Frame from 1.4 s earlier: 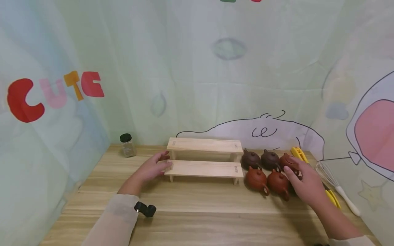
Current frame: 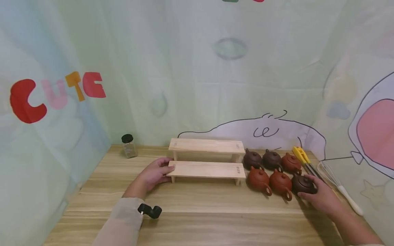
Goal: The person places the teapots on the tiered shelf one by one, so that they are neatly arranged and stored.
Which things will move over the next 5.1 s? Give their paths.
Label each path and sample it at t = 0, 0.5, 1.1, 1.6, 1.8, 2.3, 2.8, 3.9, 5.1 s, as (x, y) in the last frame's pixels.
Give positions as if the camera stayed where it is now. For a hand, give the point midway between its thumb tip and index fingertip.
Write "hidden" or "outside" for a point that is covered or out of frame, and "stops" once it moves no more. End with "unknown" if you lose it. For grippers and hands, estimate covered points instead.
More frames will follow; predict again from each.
dark brown clay teapot: (302, 184) (295, 165) (242, 160) (210, 143) (202, 138) (192, 138) stops
right hand: (292, 181) (284, 164) (232, 158) (201, 143) (192, 137) (182, 137) (188, 137) (268, 163) (269, 175)

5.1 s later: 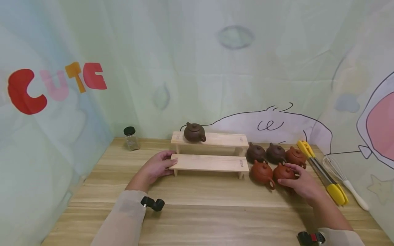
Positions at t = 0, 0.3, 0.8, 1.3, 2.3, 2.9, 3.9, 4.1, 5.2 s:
red clay teapot: (284, 176) (285, 172) (265, 163) (229, 144) (216, 133) stops
right hand: (272, 170) (274, 166) (254, 158) (219, 140) (208, 128) (224, 149) (256, 163) (255, 166) (254, 168)

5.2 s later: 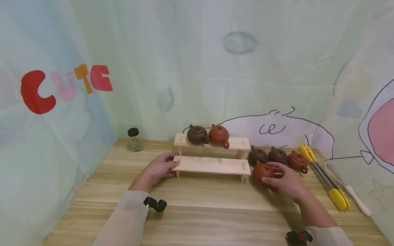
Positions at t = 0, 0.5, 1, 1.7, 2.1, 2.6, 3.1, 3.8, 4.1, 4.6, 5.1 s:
red clay teapot: (263, 174) (257, 157) (244, 139) (240, 137) stops
red clay teapot: (297, 161) (297, 161) (297, 161) (297, 161) (297, 161) (297, 161) (297, 161) (297, 159) (297, 159) (301, 157) (282, 170)
right hand: (256, 170) (250, 153) (235, 136) (232, 133) (242, 137) (273, 156) (290, 161) (289, 158) (289, 159) (292, 156) (272, 169)

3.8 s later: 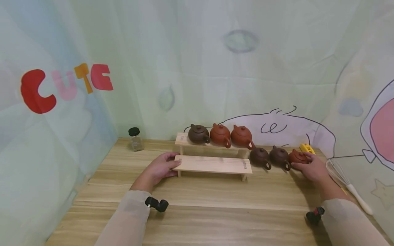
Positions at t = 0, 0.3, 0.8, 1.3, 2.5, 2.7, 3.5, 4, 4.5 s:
red clay teapot: (299, 159) (299, 159) (303, 156) (284, 169) (202, 168) (197, 162) (194, 159) stops
right hand: (290, 157) (290, 158) (293, 155) (274, 168) (193, 167) (187, 160) (185, 157) (206, 161) (248, 166)

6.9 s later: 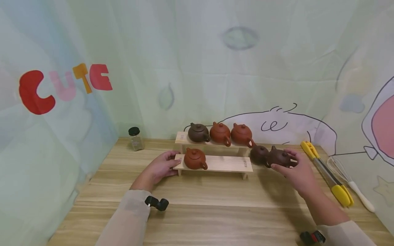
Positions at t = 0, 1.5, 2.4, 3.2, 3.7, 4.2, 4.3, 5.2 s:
dark brown clay teapot: (278, 159) (219, 159) stops
dark brown clay teapot: (259, 155) (259, 155) (259, 155) (259, 155) (260, 154) (262, 156) (264, 156) (248, 162)
right hand: (268, 156) (209, 157) (241, 161) (256, 153) (251, 151) (253, 152) (255, 153) (240, 159)

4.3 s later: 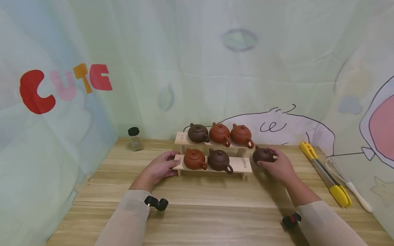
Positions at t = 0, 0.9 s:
dark brown clay teapot: (263, 156) (247, 162)
right hand: (254, 153) (240, 159)

